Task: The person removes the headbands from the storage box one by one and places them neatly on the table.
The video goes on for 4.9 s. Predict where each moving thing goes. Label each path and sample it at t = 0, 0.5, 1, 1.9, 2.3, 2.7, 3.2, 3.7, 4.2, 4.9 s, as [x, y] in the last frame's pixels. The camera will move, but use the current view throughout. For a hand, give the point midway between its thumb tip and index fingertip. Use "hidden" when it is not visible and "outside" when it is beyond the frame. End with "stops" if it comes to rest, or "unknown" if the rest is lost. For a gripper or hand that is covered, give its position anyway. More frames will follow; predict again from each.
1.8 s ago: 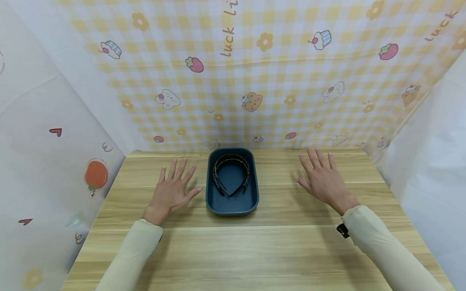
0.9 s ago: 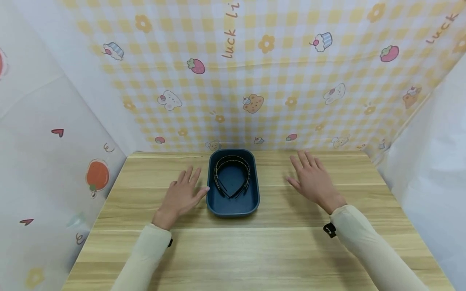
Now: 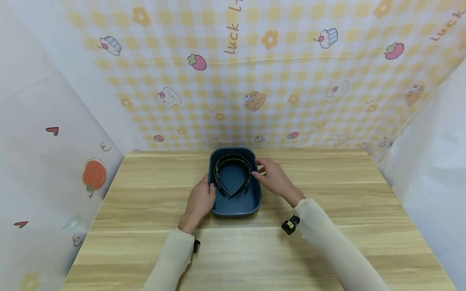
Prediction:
black toothed headband: [234, 174] [234, 174] [232, 174] [229, 173] [228, 173] [229, 172] [229, 171] [230, 167] [232, 163] [245, 160]
right hand: [251, 166] [242, 171] [240, 171] [239, 168] [238, 171] [240, 170] [241, 167] [243, 163] [247, 160] [260, 156]

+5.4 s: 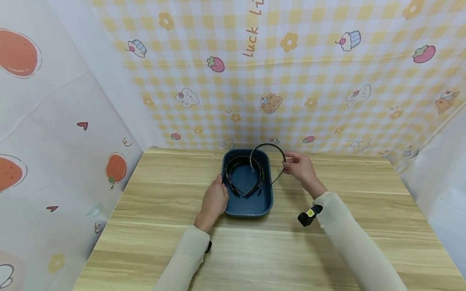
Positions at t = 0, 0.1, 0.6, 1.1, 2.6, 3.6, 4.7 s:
black toothed headband: [268, 162] [270, 163] [280, 163] [284, 164] [285, 173] stops
right hand: [282, 158] [284, 158] [293, 160] [298, 162] [298, 171] [298, 170] [269, 161]

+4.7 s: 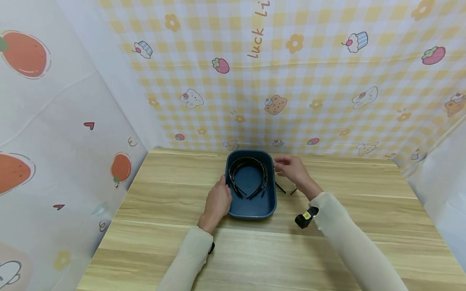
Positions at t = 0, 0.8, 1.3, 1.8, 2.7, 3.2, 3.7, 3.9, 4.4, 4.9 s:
right hand: [273, 162] [259, 164] [256, 164] [253, 166] [256, 166] [256, 166] [253, 170] stops

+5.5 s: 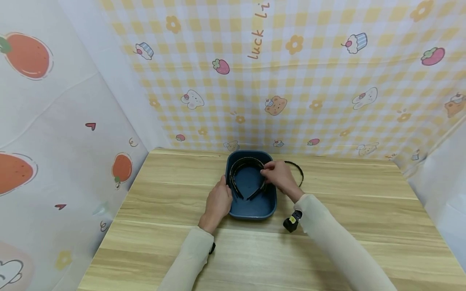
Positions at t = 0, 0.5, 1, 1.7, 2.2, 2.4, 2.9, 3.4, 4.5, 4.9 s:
thin black headband: [248, 175] [251, 174] [258, 173] [270, 173] [276, 173] [278, 174] [284, 174] [293, 173] [316, 178] [323, 179]
right hand: [260, 170] [265, 167] [272, 166] [284, 165] [290, 167] [292, 167] [297, 168] [306, 169] [329, 175] [337, 176]

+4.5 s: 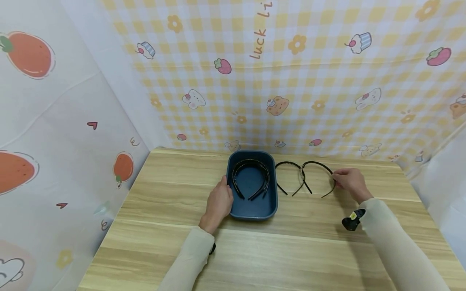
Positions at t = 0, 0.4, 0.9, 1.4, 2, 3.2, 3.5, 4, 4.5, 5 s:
right hand: [331, 176] [339, 177] [338, 177] [341, 176] [327, 166] [273, 165] [265, 164] [256, 166] [253, 166] [251, 168]

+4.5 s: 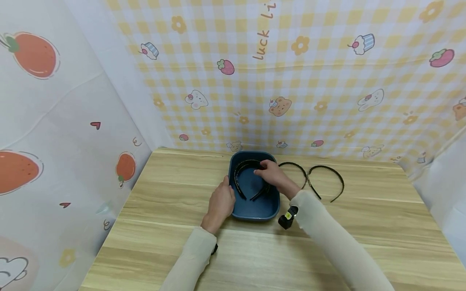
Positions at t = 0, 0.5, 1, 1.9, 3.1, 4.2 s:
plain black headband: [251, 178] [250, 178] [250, 177] [249, 178] [249, 176] [269, 168]
right hand: [255, 167] [253, 169] [255, 167] [255, 171] [261, 171] [282, 161]

